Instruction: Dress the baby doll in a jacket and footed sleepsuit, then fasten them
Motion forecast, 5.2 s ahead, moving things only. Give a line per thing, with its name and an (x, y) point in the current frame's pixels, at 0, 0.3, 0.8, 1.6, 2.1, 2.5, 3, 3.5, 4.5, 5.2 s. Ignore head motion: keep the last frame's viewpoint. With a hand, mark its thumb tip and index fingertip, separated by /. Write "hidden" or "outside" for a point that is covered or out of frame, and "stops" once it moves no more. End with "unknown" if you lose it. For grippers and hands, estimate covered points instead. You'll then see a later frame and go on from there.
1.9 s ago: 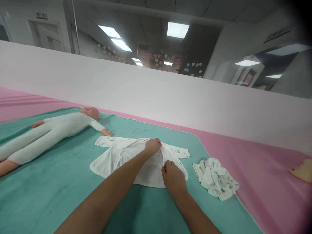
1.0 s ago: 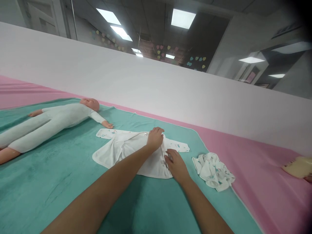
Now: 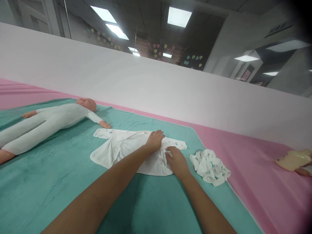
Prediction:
left hand: (159, 140)/(165, 138) (160, 139)/(161, 136) (157, 135)/(155, 134) (163, 143)/(163, 137) (152, 139)/(156, 136) (142, 154)/(145, 146) (135, 152)/(139, 150) (108, 138)/(106, 142) (118, 147)/(115, 147) (121, 145)/(123, 145)
right hand: (168, 153)/(167, 150) (161, 158)/(164, 156) (162, 161)/(164, 164) (154, 166)/(156, 152) (159, 153)/(158, 145) (149, 146)/(151, 138) (148, 142)/(151, 134) (147, 136)/(153, 131) (135, 140)/(134, 129) (137, 143)/(124, 140)

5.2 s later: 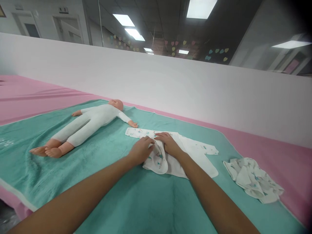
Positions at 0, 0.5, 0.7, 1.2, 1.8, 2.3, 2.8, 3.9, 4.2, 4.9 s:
left hand: (154, 145)/(155, 144) (132, 130)/(128, 132) (131, 130)/(127, 132) (130, 124)/(129, 125) (129, 125)/(126, 129) (131, 125)/(128, 126) (130, 124)/(129, 118) (146, 138)/(148, 134) (136, 133)/(136, 128) (152, 144)/(157, 142)
right hand: (166, 143)/(154, 139) (165, 138)/(159, 137) (159, 143)/(157, 141) (162, 141)/(158, 140) (168, 140)/(166, 138) (161, 139)/(157, 136) (147, 148)/(146, 136) (148, 147)/(144, 142) (151, 144)/(147, 142) (158, 140)/(160, 135)

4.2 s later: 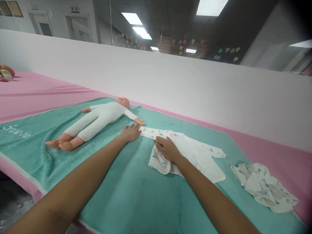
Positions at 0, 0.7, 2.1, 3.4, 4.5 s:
left hand: (141, 131)/(142, 127) (158, 143)/(163, 141) (144, 132)/(142, 132) (136, 128)/(138, 124) (146, 133)/(146, 130)
right hand: (157, 143)/(153, 141) (164, 140)/(165, 134) (168, 140)/(168, 135) (175, 137)/(177, 138) (173, 139)/(176, 143)

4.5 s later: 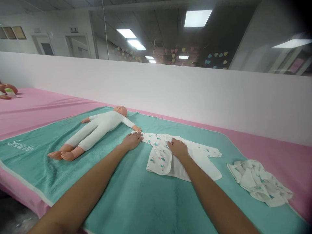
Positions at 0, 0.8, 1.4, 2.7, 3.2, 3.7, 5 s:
left hand: (143, 138)/(144, 135) (158, 147)/(155, 146) (174, 165)/(172, 162) (143, 144)/(147, 143) (157, 145)/(158, 139) (160, 154)/(159, 143) (150, 140)/(147, 141)
right hand: (169, 142)/(173, 146) (170, 139)/(174, 146) (167, 141)/(170, 145) (164, 142)/(163, 135) (161, 136)/(163, 140) (161, 134)/(162, 137) (163, 134)/(163, 135)

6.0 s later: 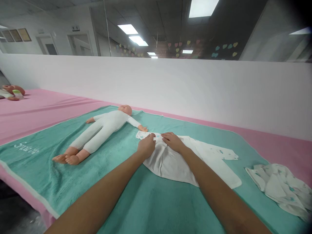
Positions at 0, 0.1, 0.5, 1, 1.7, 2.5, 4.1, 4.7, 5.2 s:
baby doll with white cloth body: (107, 124) (107, 124) (107, 124) (107, 124) (107, 124) (107, 124) (107, 123) (121, 122) (203, 163)
left hand: (154, 141)/(155, 138) (154, 141)/(155, 138) (153, 140)/(155, 137) (168, 154)/(166, 154) (170, 158)/(172, 148) (170, 157)/(171, 148) (103, 118)/(103, 122) (116, 121)/(120, 122) (201, 170)/(197, 160)
right hand: (164, 138)/(160, 136) (163, 138)/(160, 135) (174, 138)/(172, 135) (167, 153)/(161, 143) (170, 146)/(169, 138) (185, 145)/(188, 139) unknown

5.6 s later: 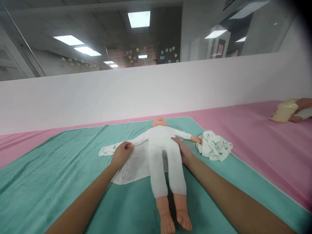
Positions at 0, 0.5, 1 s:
white patterned baby jacket: (140, 161) (146, 159) (131, 158)
baby doll with white cloth body: (163, 147) (169, 144) (144, 148)
left hand: (134, 147)/(132, 146) (125, 145)/(125, 148) (126, 140)/(128, 139)
right hand: (171, 139)/(165, 141) (178, 138)/(176, 135) (157, 144)/(157, 138)

